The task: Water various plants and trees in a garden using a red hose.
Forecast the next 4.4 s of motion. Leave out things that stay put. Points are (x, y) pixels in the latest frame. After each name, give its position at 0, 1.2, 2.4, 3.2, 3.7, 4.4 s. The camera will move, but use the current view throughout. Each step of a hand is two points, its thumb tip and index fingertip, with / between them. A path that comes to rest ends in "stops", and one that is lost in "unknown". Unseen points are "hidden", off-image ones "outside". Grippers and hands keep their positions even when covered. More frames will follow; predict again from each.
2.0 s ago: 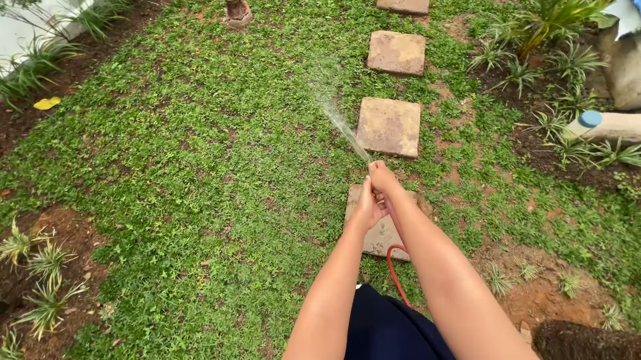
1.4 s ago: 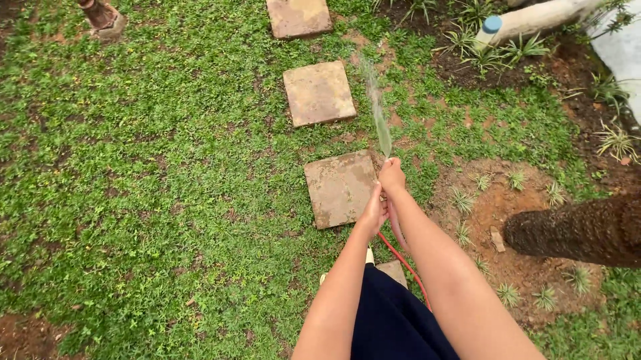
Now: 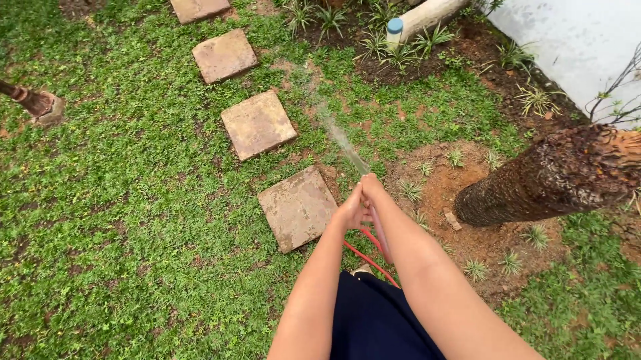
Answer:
red garden hose: (373, 240) (442, 222) (399, 244) (405, 237) (403, 253) (378, 268)
left hand: (361, 182)/(370, 204) (411, 191)/(417, 198) (392, 207)/(398, 213) (368, 211)/(376, 213) (372, 219)/(380, 224) (365, 220)/(372, 225)
right hand: (363, 175)/(365, 179) (488, 181)/(483, 186) (410, 200)/(410, 204) (428, 219)/(429, 223) (442, 224)/(442, 228) (408, 252)/(407, 255)

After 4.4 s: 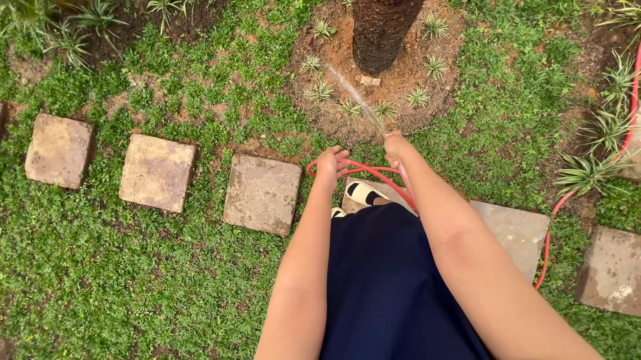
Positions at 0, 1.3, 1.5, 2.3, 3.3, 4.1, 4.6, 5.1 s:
red garden hose: (377, 172) (375, 179) (378, 164) (387, 130) (372, 154) (353, 136) (340, 137) (344, 160)
left hand: (331, 150)/(340, 146) (338, 149)/(347, 148) (337, 139)/(345, 137) (345, 109)/(353, 107) (332, 113)/(341, 112) (318, 132)/(327, 130) (317, 138)/(325, 136) (316, 149)/(326, 148)
right hand: (385, 136)/(387, 139) (394, 121)/(394, 124) (392, 105)/(392, 108) (394, 81)/(395, 84) (381, 114)/(381, 121) (359, 97)/(360, 99) (350, 117)/(354, 120) (358, 142)/(359, 145)

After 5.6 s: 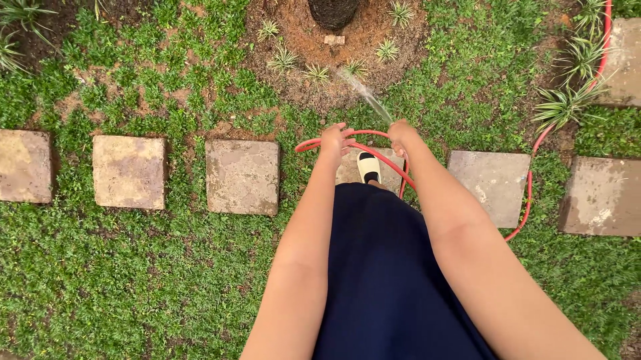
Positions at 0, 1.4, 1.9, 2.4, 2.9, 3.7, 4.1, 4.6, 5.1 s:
red garden hose: (371, 151) (378, 144) (356, 184) (348, 203) (354, 191) (379, 146) (362, 152) (357, 114) (384, 59)
left hand: (337, 127)/(344, 123) (341, 121)/(349, 118) (317, 151)/(326, 148) (313, 165)/(322, 160) (312, 151)/(322, 147) (336, 108)/(344, 105) (326, 106)/(335, 105) (315, 75)/(325, 74) (349, 22)/(357, 23)
right hand: (391, 129)/(393, 128) (395, 125)/(396, 126) (387, 151)/(390, 149) (370, 171)/(372, 171) (388, 145)/(390, 145) (415, 82)/(416, 85) (390, 108)/(392, 111) (387, 46)/(389, 47) outside

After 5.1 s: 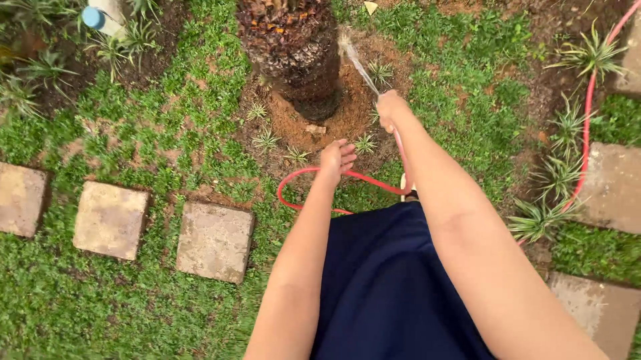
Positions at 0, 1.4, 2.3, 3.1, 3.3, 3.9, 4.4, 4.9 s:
red garden hose: (367, 179) (436, 149) (409, 125) (389, 133) (384, 131) (400, 113) (400, 127) (373, 139)
left hand: (337, 142)/(346, 140) (408, 125)/(414, 122) (431, 132)/(433, 127) (433, 133)/(435, 128) (433, 134)/(434, 128) (425, 140)/(428, 134) (412, 155)/(414, 149) (412, 159)/(413, 151)
right hand: (382, 100)/(382, 108) (410, 92)/(409, 100) (427, 78)/(429, 82) (461, 90)/(461, 86) (467, 96)/(468, 93) (469, 113)/(471, 113) (442, 112)/(445, 108) (437, 137)/(440, 134)

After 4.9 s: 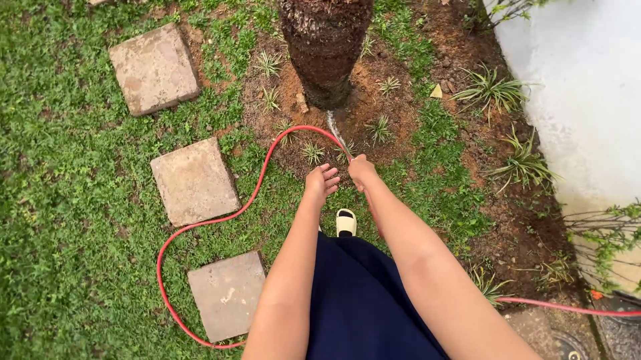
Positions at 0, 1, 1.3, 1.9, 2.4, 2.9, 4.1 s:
red garden hose: (301, 127) (261, 188) (262, 177) (263, 123) (315, 124) (328, 119) (283, 90)
left hand: (321, 167)/(330, 163) (271, 233)/(278, 223) (238, 233)/(248, 223) (194, 208)/(206, 199) (186, 161)/(201, 156) (194, 122)/(209, 120) (203, 71)/(216, 75)
right hand: (353, 164)/(359, 164) (311, 177)/(317, 178) (299, 157)/(304, 151) (285, 178)/(289, 179) (340, 189)/(341, 189) (280, 139)/(286, 138) (240, 89)/(246, 95)

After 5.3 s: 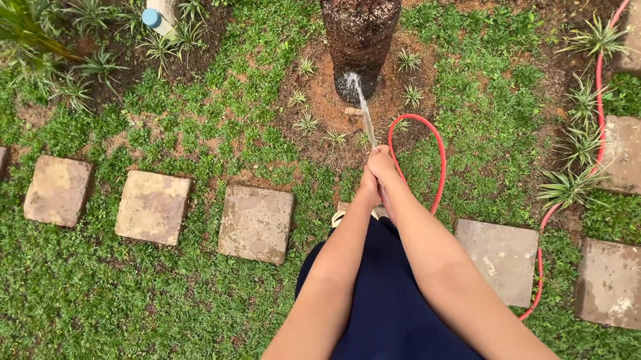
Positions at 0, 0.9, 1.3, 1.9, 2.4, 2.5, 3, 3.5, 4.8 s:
red garden hose: (431, 126) (423, 131) (415, 120) (407, 129) (409, 130) (409, 130) (412, 124) (416, 120) (394, 138)
left hand: (371, 157)/(386, 162) (363, 156)/(367, 170) (368, 138)/(363, 142) (353, 150)/(361, 149) (357, 153)/(366, 157) (356, 153)/(365, 157) (351, 153)/(357, 162) (343, 152)/(350, 159) (345, 161)/(354, 163)
right hand: (374, 147)/(377, 148) (364, 149)/(366, 154) (358, 146)/(354, 156) (356, 150)/(348, 165) (360, 153)/(356, 165) (358, 156)/(356, 165) (356, 153)/(349, 170) (350, 153)/(343, 167) (359, 191)/(354, 186)

